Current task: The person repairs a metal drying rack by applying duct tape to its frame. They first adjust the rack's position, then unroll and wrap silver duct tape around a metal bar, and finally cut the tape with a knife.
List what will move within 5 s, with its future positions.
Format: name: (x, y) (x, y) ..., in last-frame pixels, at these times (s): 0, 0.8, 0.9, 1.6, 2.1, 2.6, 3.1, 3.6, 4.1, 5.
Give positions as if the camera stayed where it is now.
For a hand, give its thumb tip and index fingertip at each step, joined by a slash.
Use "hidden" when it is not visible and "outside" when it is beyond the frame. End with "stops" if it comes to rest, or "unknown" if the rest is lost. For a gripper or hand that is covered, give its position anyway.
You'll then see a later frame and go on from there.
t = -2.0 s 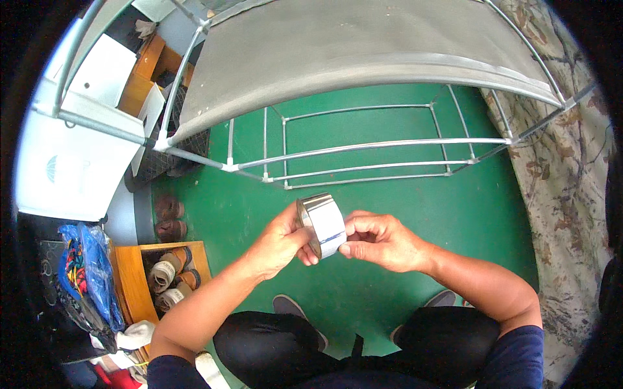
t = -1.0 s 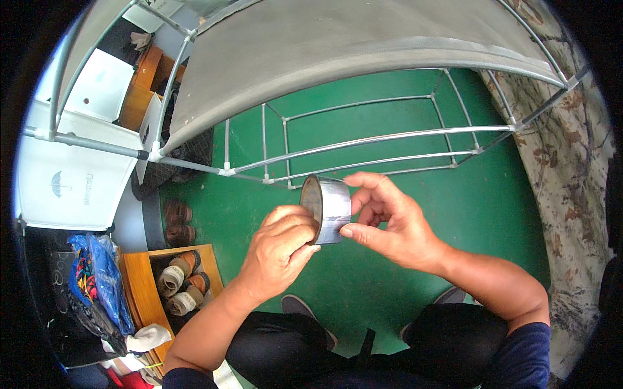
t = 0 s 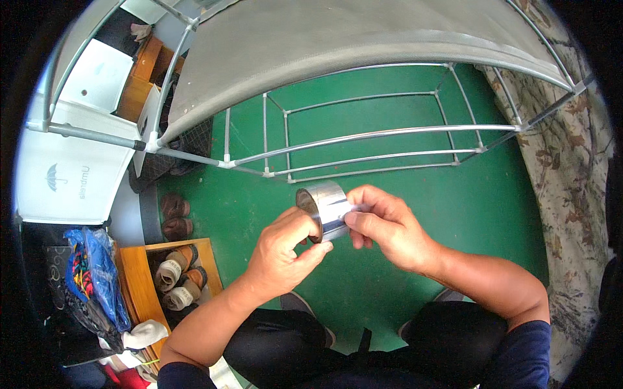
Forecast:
roll of shiny silver tape: (324, 211) (321, 206) (321, 208) (320, 200) (320, 198) (320, 199) (326, 200) (335, 222) (329, 229) (327, 242)
left hand: (326, 247)/(316, 239) (324, 226)/(325, 220) (320, 225)/(322, 222) (326, 236)/(326, 216) (326, 235)/(325, 217) (330, 237)/(326, 216) (330, 240)/(331, 220) (320, 250)/(315, 243) (325, 253)/(308, 246) (312, 260)/(299, 252)
right hand: (347, 219)/(341, 213) (340, 232)/(328, 225) (337, 234)/(327, 227) (341, 235)/(329, 224) (339, 235)/(329, 221) (341, 232)/(332, 221) (345, 236)/(334, 222) (352, 236)/(356, 207) (351, 240)/(361, 227) (346, 246)/(358, 234)

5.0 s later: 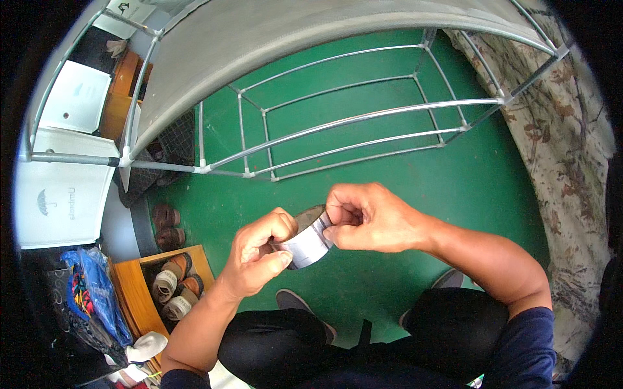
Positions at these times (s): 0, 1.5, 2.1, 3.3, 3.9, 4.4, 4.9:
roll of shiny silver tape: (306, 238) (297, 223) (288, 212) (285, 210) (287, 210) (281, 206) (279, 203)
left hand: (291, 258)/(278, 251) (288, 255)/(274, 247) (293, 252)/(282, 246) (296, 250)/(285, 247) (296, 248)/(285, 245) (297, 247)/(286, 245) (298, 243)/(287, 241)
right hand: (327, 240)/(338, 227) (320, 227)/(320, 210) (320, 226)/(312, 210) (323, 223)/(316, 209) (320, 226)/(312, 208) (319, 224)/(310, 205) (315, 223)/(311, 204)

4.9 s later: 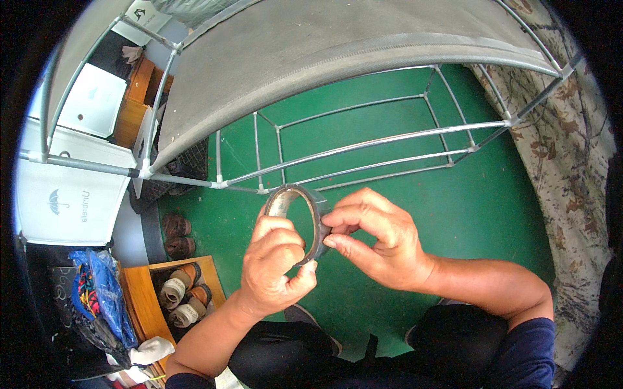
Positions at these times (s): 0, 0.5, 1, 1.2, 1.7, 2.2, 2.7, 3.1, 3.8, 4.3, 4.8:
roll of shiny silver tape: (296, 223) (296, 223) (327, 209) (320, 225) (310, 243) (313, 245) (310, 245) (302, 239) (302, 260) (302, 261) (301, 267)
left hand: (311, 261)/(302, 259) (312, 261)/(303, 260) (326, 269)/(301, 244) (315, 252)/(283, 199) (316, 259)/(306, 223) (320, 260)/(309, 226) (316, 256)/(305, 223) (306, 243)/(298, 217) (308, 241)/(308, 225) (303, 241)/(304, 226) (309, 249)/(308, 233)
right hand: (330, 243)/(327, 225) (329, 250)/(327, 237) (336, 229)/(325, 225) (340, 241)/(324, 237) (331, 256)/(321, 246) (336, 261)/(328, 250) (332, 257)/(323, 246) (332, 253)/(318, 225) (341, 258)/(334, 249) (346, 258)/(341, 248) (339, 268)/(334, 259)

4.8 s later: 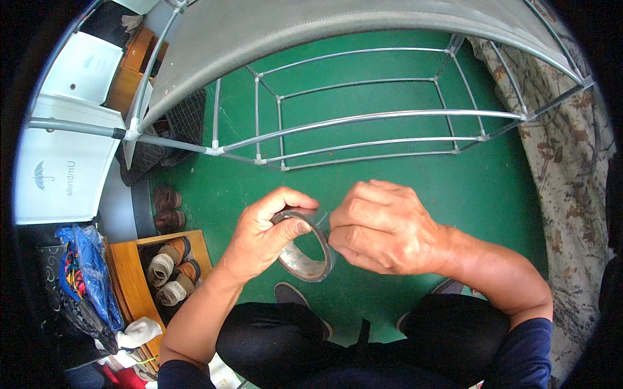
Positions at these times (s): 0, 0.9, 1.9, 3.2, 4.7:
roll of shiny silver tape: (303, 245) (302, 248) (306, 218) (303, 200) (308, 201)
left hand: (313, 226)/(311, 207) (314, 233)/(311, 209) (313, 239)/(298, 198) (322, 244)/(290, 221) (322, 242)/(296, 220)
right hand: (345, 248)/(343, 238) (346, 249)/(354, 238) (342, 241)/(348, 226) (345, 216)/(350, 204) (345, 218)/(349, 204)

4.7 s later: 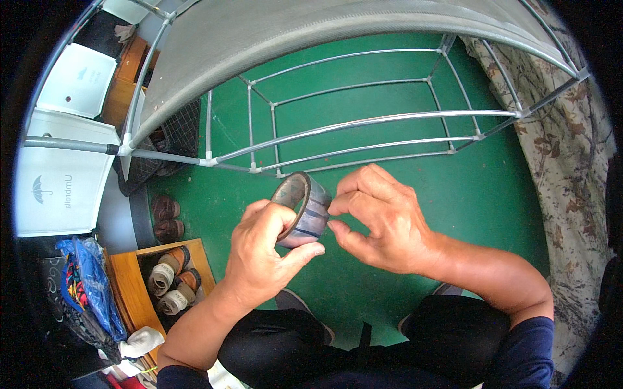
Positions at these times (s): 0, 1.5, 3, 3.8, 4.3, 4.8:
roll of shiny silver tape: (301, 210) (307, 216) (314, 233) (299, 237) (309, 243) (308, 232)
left hand: (317, 250)/(290, 230) (328, 258)/(298, 234) (324, 267)/(299, 239) (296, 280)/(276, 247) (309, 258)/(305, 247) (329, 249)/(304, 212)
right hand: (339, 226)/(342, 212) (349, 219)/(351, 217) (356, 209)/(361, 212) (383, 181)/(379, 186) (366, 219)/(368, 223) (355, 211)/(355, 219)

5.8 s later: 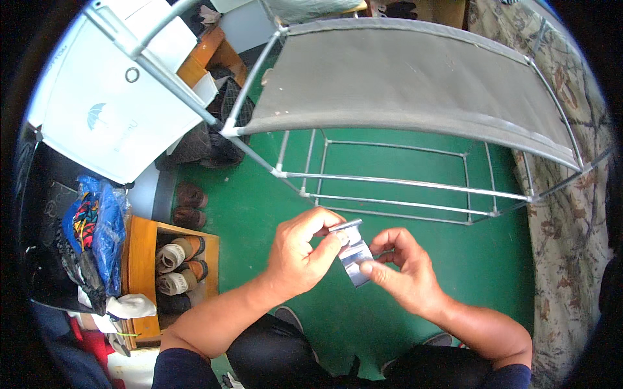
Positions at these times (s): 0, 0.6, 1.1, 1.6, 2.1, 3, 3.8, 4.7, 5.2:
roll of shiny silver tape: (357, 265) (296, 256) (129, 204) (41, 164) (48, 179) (44, 204) (78, 228) (97, 224) (100, 221)
left hand: (341, 235)/(341, 231) (277, 201)/(284, 202) (91, 115)/(104, 128) unknown
right hand: (362, 270)/(372, 248) (324, 284)/(311, 273) (188, 261)/(164, 241) (79, 236)/(55, 178) (97, 228)/(112, 195) (132, 250)/(127, 224) (174, 224)/(202, 235) (192, 252)/(208, 243) (188, 248)/(204, 234)

